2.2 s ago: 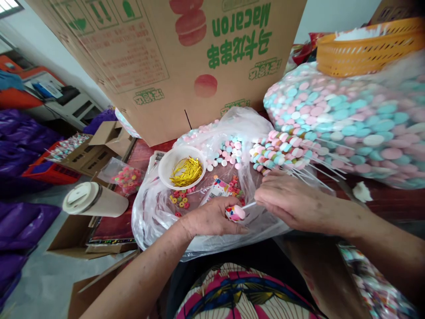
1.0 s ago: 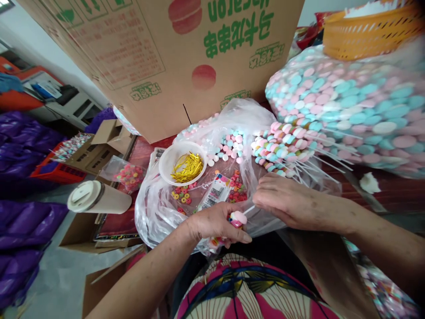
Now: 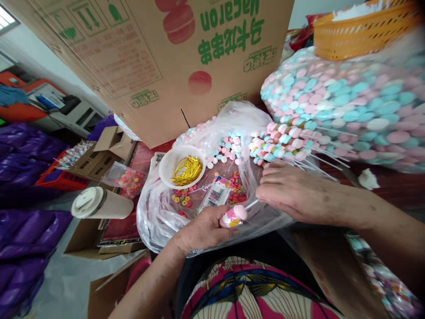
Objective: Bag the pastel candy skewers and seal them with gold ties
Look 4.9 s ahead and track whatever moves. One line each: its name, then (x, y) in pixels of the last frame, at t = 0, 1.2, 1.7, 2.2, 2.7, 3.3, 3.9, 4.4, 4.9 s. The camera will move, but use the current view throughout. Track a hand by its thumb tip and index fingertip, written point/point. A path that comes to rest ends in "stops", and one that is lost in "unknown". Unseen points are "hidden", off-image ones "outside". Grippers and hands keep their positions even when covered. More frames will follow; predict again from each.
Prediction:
pastel candy skewer: (232, 216) (224, 209) (214, 211) (196, 238) (193, 231) (160, 222) (160, 214) (167, 210) (170, 210)
clear printed candy bag: (228, 219) (225, 210) (214, 211) (196, 241) (193, 231) (160, 223) (160, 215) (167, 212) (171, 212)
gold twist tie: hidden hidden hidden hidden hidden hidden (187, 168) (162, 193) (170, 195)
left hand: (239, 234)/(237, 229) (231, 205)/(232, 217) (215, 206)/(222, 213) (209, 219)/(208, 228) (187, 232)/(194, 230) (158, 212)/(168, 214) (156, 197)/(165, 198) (168, 196)/(173, 197) (166, 197)/(175, 209)
right hand: (266, 194)/(273, 206) (232, 196)/(219, 191) (215, 207)/(216, 213) (208, 215)/(196, 214) (189, 214)/(200, 225) (179, 172)/(185, 176) (183, 167)/(182, 169) (165, 198)/(159, 186) (175, 196)/(169, 179)

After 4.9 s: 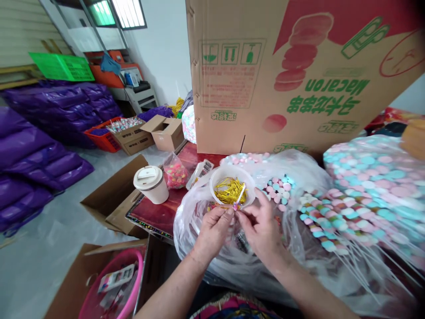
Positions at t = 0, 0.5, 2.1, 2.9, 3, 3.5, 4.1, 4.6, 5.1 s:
pastel candy skewer: (232, 223) (235, 249) hidden hidden hidden hidden hidden hidden hidden
clear printed candy bag: (232, 225) (235, 252) hidden hidden hidden hidden hidden hidden hidden
gold twist tie: (236, 209) (245, 221) hidden hidden hidden hidden hidden hidden hidden
clear printed candy bag: hidden hidden (262, 214) (266, 221) (270, 220) (289, 227) (273, 222) (281, 230) (287, 248)
pastel candy skewer: hidden hidden hidden hidden hidden hidden (342, 213) (314, 242) (300, 249)
left hand: (235, 210)/(232, 223) (246, 221)/(241, 214) (267, 219)/(251, 203) (267, 222)/(265, 218) (271, 221)/(267, 226) (291, 231)/(279, 234) (264, 217)/(266, 218) (276, 229)/(269, 228) (309, 282)/(293, 256)
right hand: (241, 212)/(240, 194) (247, 222)/(251, 237) outside (276, 217)/(276, 226) (282, 221)/(282, 228) (298, 219)/(306, 239) (377, 242)/(359, 230) (377, 265)/(347, 248) (354, 253)/(326, 245)

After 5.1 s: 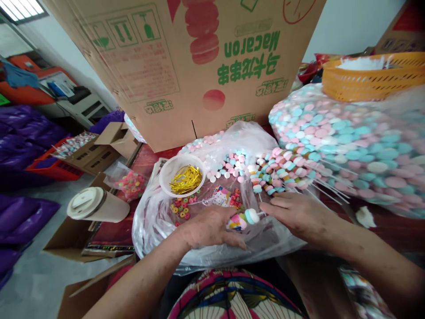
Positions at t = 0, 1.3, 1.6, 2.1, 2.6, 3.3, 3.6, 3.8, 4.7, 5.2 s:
clear printed candy bag: (231, 224) (225, 218) (219, 225) (220, 240) (220, 227) (230, 223) (230, 223) (231, 227) (225, 230) (226, 246)
pastel candy skewer: (242, 221) (232, 216) (227, 223) (228, 234) (229, 225) (239, 217) (238, 218) (236, 225) (229, 228) (230, 242)
left hand: (247, 248)/(239, 228) (238, 229)/(227, 214) (227, 243)/(218, 228) (244, 267)/(232, 247) (224, 241)/(219, 222) (224, 230)/(238, 212) (235, 227)/(239, 203) (241, 230)/(246, 200) (233, 255)/(234, 240) (240, 280)/(237, 264)
right hand: (280, 207)/(262, 208) (259, 213)/(246, 212) (264, 216)/(264, 223) (260, 221)/(252, 225) (264, 217)/(264, 226) (268, 205)/(276, 215) (268, 209)/(275, 218) (260, 218)/(260, 226) (263, 218)/(261, 226) (253, 216)/(254, 226)

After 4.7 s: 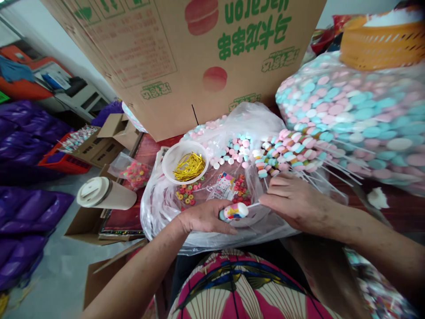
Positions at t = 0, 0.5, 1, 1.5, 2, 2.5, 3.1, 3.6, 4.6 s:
clear printed candy bag: (229, 214) (230, 229) (228, 203) (220, 209) (210, 226) (196, 237) (163, 214) (162, 218) (181, 227)
pastel candy skewer: (233, 212) (234, 224) (230, 202) (221, 207) (211, 224) (197, 235) (164, 211) (161, 216) (181, 225)
gold twist tie: hidden hidden hidden hidden hidden hidden hidden (187, 167) (184, 207)
left hand: (238, 237)/(239, 222) (245, 259)/(242, 244) (234, 207)/(233, 214) (223, 199)/(227, 209) (219, 213)/(218, 220) (212, 219)/(208, 227) (164, 210)/(173, 216) (161, 200)/(166, 203) (182, 210)/(187, 218)
right hand: (268, 200)/(266, 209) (258, 199)/(258, 209) (251, 195)/(234, 189) (233, 196)/(226, 174) (215, 206)/(223, 213) (210, 217)/(202, 217) (181, 174)/(187, 178) (187, 167)/(188, 171) (182, 212)/(190, 218)

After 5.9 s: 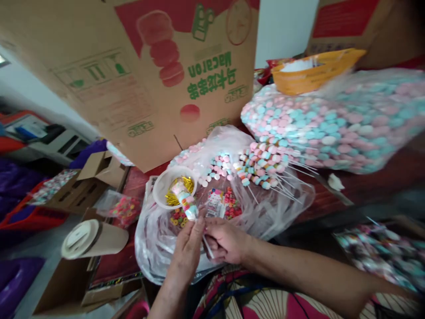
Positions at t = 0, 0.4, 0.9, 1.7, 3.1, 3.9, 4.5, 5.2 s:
clear printed candy bag: (185, 199) (299, 196) hidden hidden hidden hidden hidden hidden
pastel candy skewer: (187, 203) (301, 198) hidden hidden hidden hidden hidden hidden
clear printed candy bag: (215, 204) (215, 204) (214, 212) (217, 203) (208, 215) (211, 213) (211, 215) (221, 219)
pastel candy skewer: hidden hidden hidden hidden (246, 174) (245, 194) (241, 207) (238, 211)
left hand: (201, 219)/(208, 217) (245, 214)/(240, 214) (209, 206)/(210, 204) (220, 213)/(221, 220) (193, 216)/(201, 216) (199, 212)/(204, 224) (200, 213)/(204, 226) (220, 226)/(217, 217)
right hand: (197, 221)/(208, 234) (307, 214)/(300, 208) (311, 205)/(304, 196) (224, 204)/(231, 207) (260, 188)/(262, 192) (276, 197)/(268, 196) (278, 204)/(266, 207) unknown

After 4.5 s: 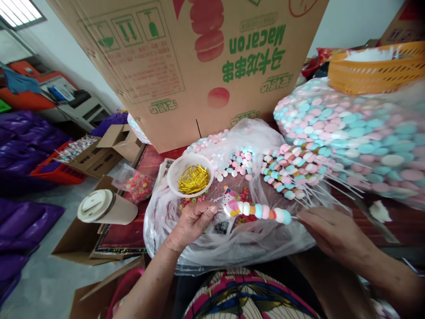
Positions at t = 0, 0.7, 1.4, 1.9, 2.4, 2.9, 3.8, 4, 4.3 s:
clear printed candy bag: (224, 213) (235, 218) (237, 225) (242, 218) (242, 224) (230, 224) (231, 227) (230, 223) (235, 225)
pastel candy skewer: (260, 212) (259, 217) (251, 222) (252, 216) (251, 223) (247, 219) (245, 226) (248, 222) (248, 218)
left hand: (216, 209)/(217, 223) (238, 229)/(232, 216) (248, 238)/(239, 224) (251, 228)/(242, 206) (263, 250)/(253, 192) (231, 242)/(227, 230) (246, 257)/(235, 240) (239, 238)/(231, 223) (243, 235)/(232, 221)

